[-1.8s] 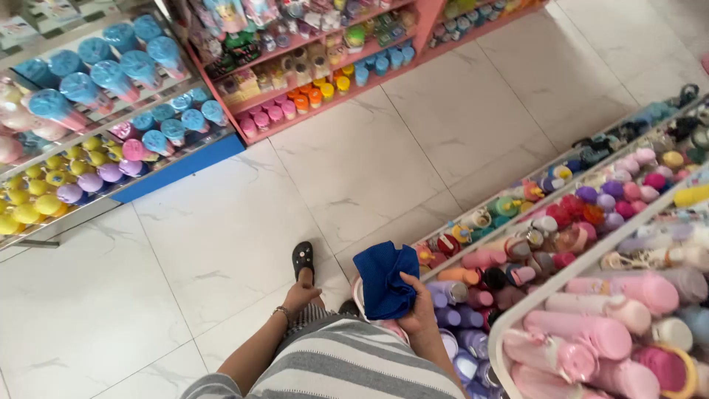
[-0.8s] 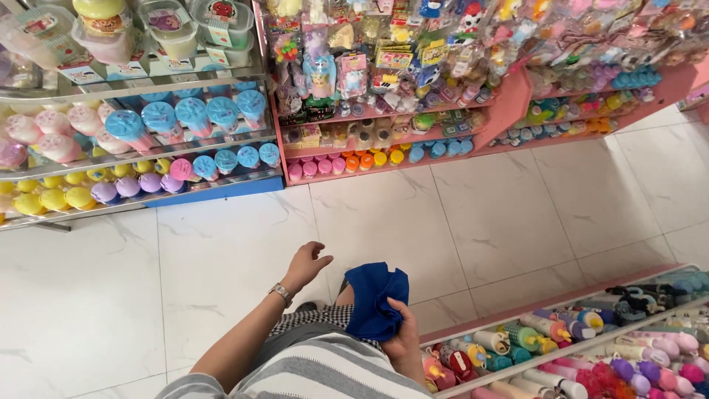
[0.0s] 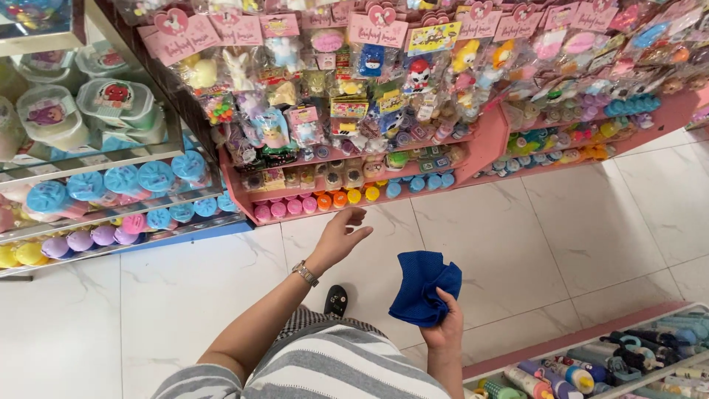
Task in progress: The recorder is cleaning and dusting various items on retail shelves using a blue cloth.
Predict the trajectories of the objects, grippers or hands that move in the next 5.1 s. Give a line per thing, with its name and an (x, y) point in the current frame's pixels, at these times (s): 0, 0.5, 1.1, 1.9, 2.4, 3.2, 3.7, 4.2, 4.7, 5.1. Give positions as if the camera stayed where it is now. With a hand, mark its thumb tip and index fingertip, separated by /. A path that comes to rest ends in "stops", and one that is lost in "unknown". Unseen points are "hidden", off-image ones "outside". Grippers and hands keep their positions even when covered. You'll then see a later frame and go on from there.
blue cloth: (424, 288) (428, 262) (438, 232) (505, 173) (428, 153) (499, 154) (479, 165) (479, 169) (485, 170) (475, 178)
yellow animal toy packet with pink card: hidden outside (455, 17) (475, 60) (445, 70) (484, 127) (510, 27) (512, 25) outside outside
white toy packet with pig card: hidden outside outside outside outside outside outside outside outside (511, 9)
left hand: (369, 229)/(363, 213) (419, 67)/(397, 45) (487, 31)/(465, 17) (454, 65)/(462, 52) (412, 95)/(423, 90) (465, 133)/(462, 126) (462, 48)/(455, 45) (454, 45)/(444, 44) (512, 106)/(485, 72) (502, 52)/(484, 43)
right hand: (439, 290)/(435, 277) (445, 261)/(437, 251) (455, 231)/(444, 221) (505, 182)/(502, 169) (423, 176)/(425, 153) (461, 162)/(470, 141) (480, 163)/(488, 143) (478, 167)/(477, 154) (473, 172)/(472, 157) (472, 176)/(472, 162)

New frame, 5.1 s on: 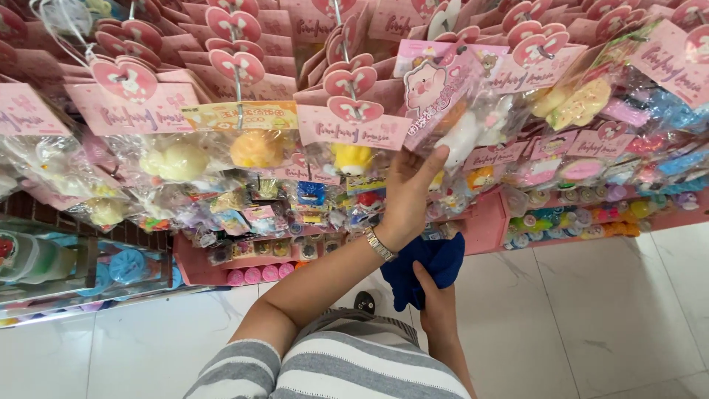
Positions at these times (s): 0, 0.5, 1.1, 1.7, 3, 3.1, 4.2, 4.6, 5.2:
blue cloth: (424, 267) (433, 265) (483, 242) (473, 267) (459, 270) (457, 271) (427, 271) (413, 266) (385, 256)
white toy packet with pig card: (449, 111) (467, 112) (476, 212) (463, 237) (470, 130) (472, 131) (387, 197) stops
orange rice-ball toy packet with yellow card: (251, 136) (251, 136) (251, 136) (251, 136) (251, 136) (251, 136) (251, 136) (276, 169) (264, 202)
left hand: (439, 152)/(430, 135) (447, 127)/(459, 113) (465, 231)/(476, 204) (451, 234)/(457, 224) (434, 124)/(463, 118) (430, 129)/(457, 114) (256, 170)/(208, 155) (279, 167)/(219, 136) (256, 199)/(260, 181)
right hand: (418, 266)/(427, 247) (434, 265)/(438, 253) (460, 267)/(469, 241) (474, 262)/(477, 239) (458, 265)/(462, 250) (456, 265)/(459, 252) (430, 265)/(434, 249) (416, 260)/(417, 245) (395, 257)/(389, 243)

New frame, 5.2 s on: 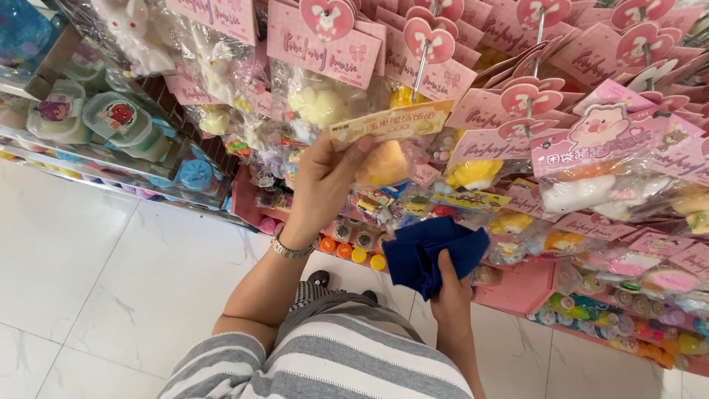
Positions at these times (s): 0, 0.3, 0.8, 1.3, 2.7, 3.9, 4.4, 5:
blue cloth: (433, 253) (397, 221) (422, 214) (428, 230) (426, 235) (353, 202) (421, 198) (415, 214)
orange rice-ball toy packet with yellow card: (388, 146) (382, 185) (372, 211) (375, 152) (414, 122) stops
pale yellow toy packet with pink card: (320, 78) (320, 78) (320, 78) (320, 78) (320, 78) (343, 153) (359, 195) (360, 97)
left hand: (364, 145)/(372, 130) (376, 204)/(379, 192) (356, 195)/(361, 188) (354, 129)/(359, 127) (338, 84)/(291, 52) (320, 165)/(334, 168) (334, 172)/(343, 170) (328, 60)/(338, 61)
right hand: (444, 256)/(440, 242) (370, 235)/(385, 190) (439, 212)/(407, 191) (411, 234)/(417, 219) (416, 237)/(418, 225) (339, 228)/(346, 186) (386, 212)/(382, 184) (404, 220)/(413, 204)

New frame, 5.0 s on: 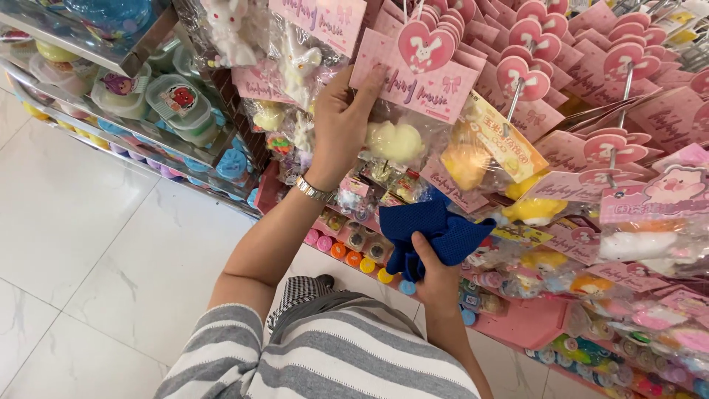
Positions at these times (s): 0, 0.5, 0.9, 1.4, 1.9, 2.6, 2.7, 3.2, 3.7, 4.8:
blue cloth: (430, 234) (429, 233) (430, 238) (421, 243) (441, 231) (407, 206) (454, 195) (414, 219) (408, 222) (411, 240)
pale yellow toy packet with pink card: (404, 113) (410, 104) (450, 48) stops
white rabbit toy packet with pink card: (304, 47) (304, 47) (304, 47) (332, 65) (337, 112) (350, 161) (368, 183) (355, 111) (355, 43) outside
left hand: (378, 73)/(386, 75) (389, 75)/(386, 82) (326, 70)/(295, 45) (334, 51)/(322, 50) (318, 97)/(337, 95) (318, 153)/(334, 148) (338, 161)/(355, 163) (323, 88)/(332, 108) (330, 6)/(342, 16) (359, 149)/(347, 127)
right hand: (418, 238)/(429, 224) (417, 238)/(427, 223) (418, 240)/(428, 225) (410, 245)/(418, 232) (444, 243)/(440, 226) (402, 219)/(407, 178) (440, 195)/(422, 178) (397, 227)/(404, 214) (399, 230)/(407, 218) (399, 241)/(405, 238)

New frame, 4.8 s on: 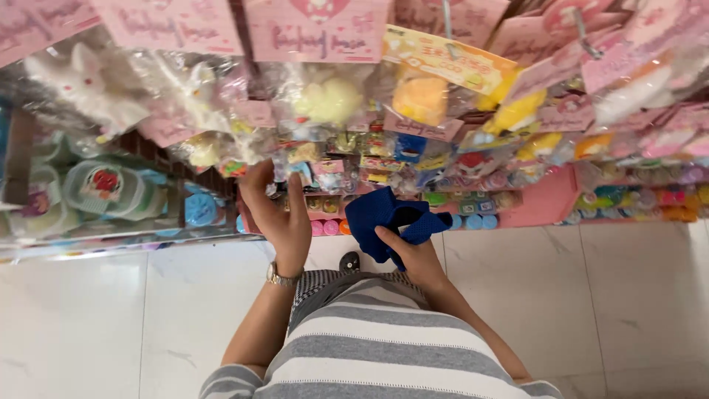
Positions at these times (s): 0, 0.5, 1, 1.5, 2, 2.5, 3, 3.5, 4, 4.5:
blue cloth: (393, 223) (446, 231) (501, 245) (544, 222) (554, 224) (555, 227) (545, 231) (572, 199) (532, 199) (514, 225)
red and white toy packet with yellow card: (476, 157) (476, 157) (489, 133) (493, 141) (486, 144) (473, 140) (470, 140) (537, 167) (563, 200) (507, 199)
left hand: (295, 176)/(270, 163) (396, 198)/(391, 187) (448, 140)/(435, 128) (428, 130)/(434, 137) (415, 126)/(423, 126) (403, 125)/(412, 118) (403, 124)/(407, 114) (462, 152)/(470, 149) (479, 185)/(481, 171) (451, 166)/(453, 167)
right hand: (383, 231)/(387, 223) (435, 234)/(441, 226) (495, 245)/(504, 237) (581, 223)/(545, 205) (589, 221)/(557, 203) (590, 224)/(557, 207) (581, 225)/(548, 210) (559, 215)/(543, 200) (513, 204)/(502, 198) (492, 231)/(493, 205)

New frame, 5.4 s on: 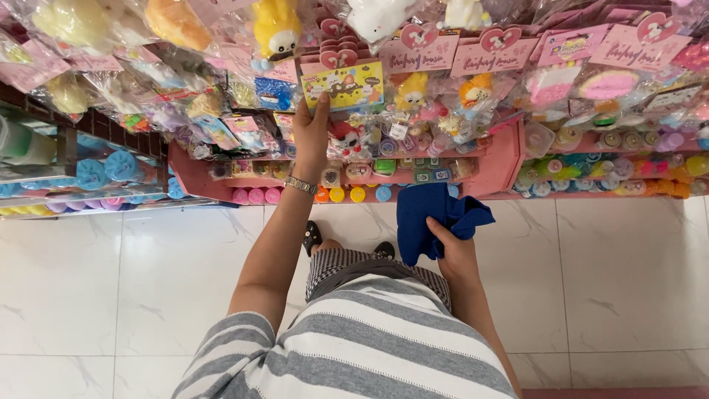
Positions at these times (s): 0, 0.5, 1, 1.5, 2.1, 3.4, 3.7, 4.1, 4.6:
blue cloth: (438, 219) (441, 220) (446, 213) (434, 205) (431, 205) (490, 207) (549, 214) (574, 215) (546, 203)
red and white toy packet with yellow card: (345, 111) (341, 111) (336, 99) (377, 126) stops
orange and white toy packet with pink card: (482, 79) (482, 79) (482, 79) (482, 79) (482, 79) (482, 79) (482, 79) (568, 90) (518, 106)
left hand: (323, 95)/(330, 93) (317, 95)/(324, 92) (314, 91)/(304, 88) (419, 184)/(432, 183) (414, 182)/(428, 188) (504, 213)/(494, 174) (504, 120)/(501, 84) (498, 93)/(484, 66) (468, 110)/(468, 101)
right hand: (432, 221)/(436, 203) (435, 221)/(440, 204) (443, 216)/(450, 196) (442, 218)/(446, 188) (467, 206)/(477, 182) (483, 236)/(485, 213) (548, 246)/(550, 217) (597, 238)/(584, 215) (577, 217)/(560, 197)

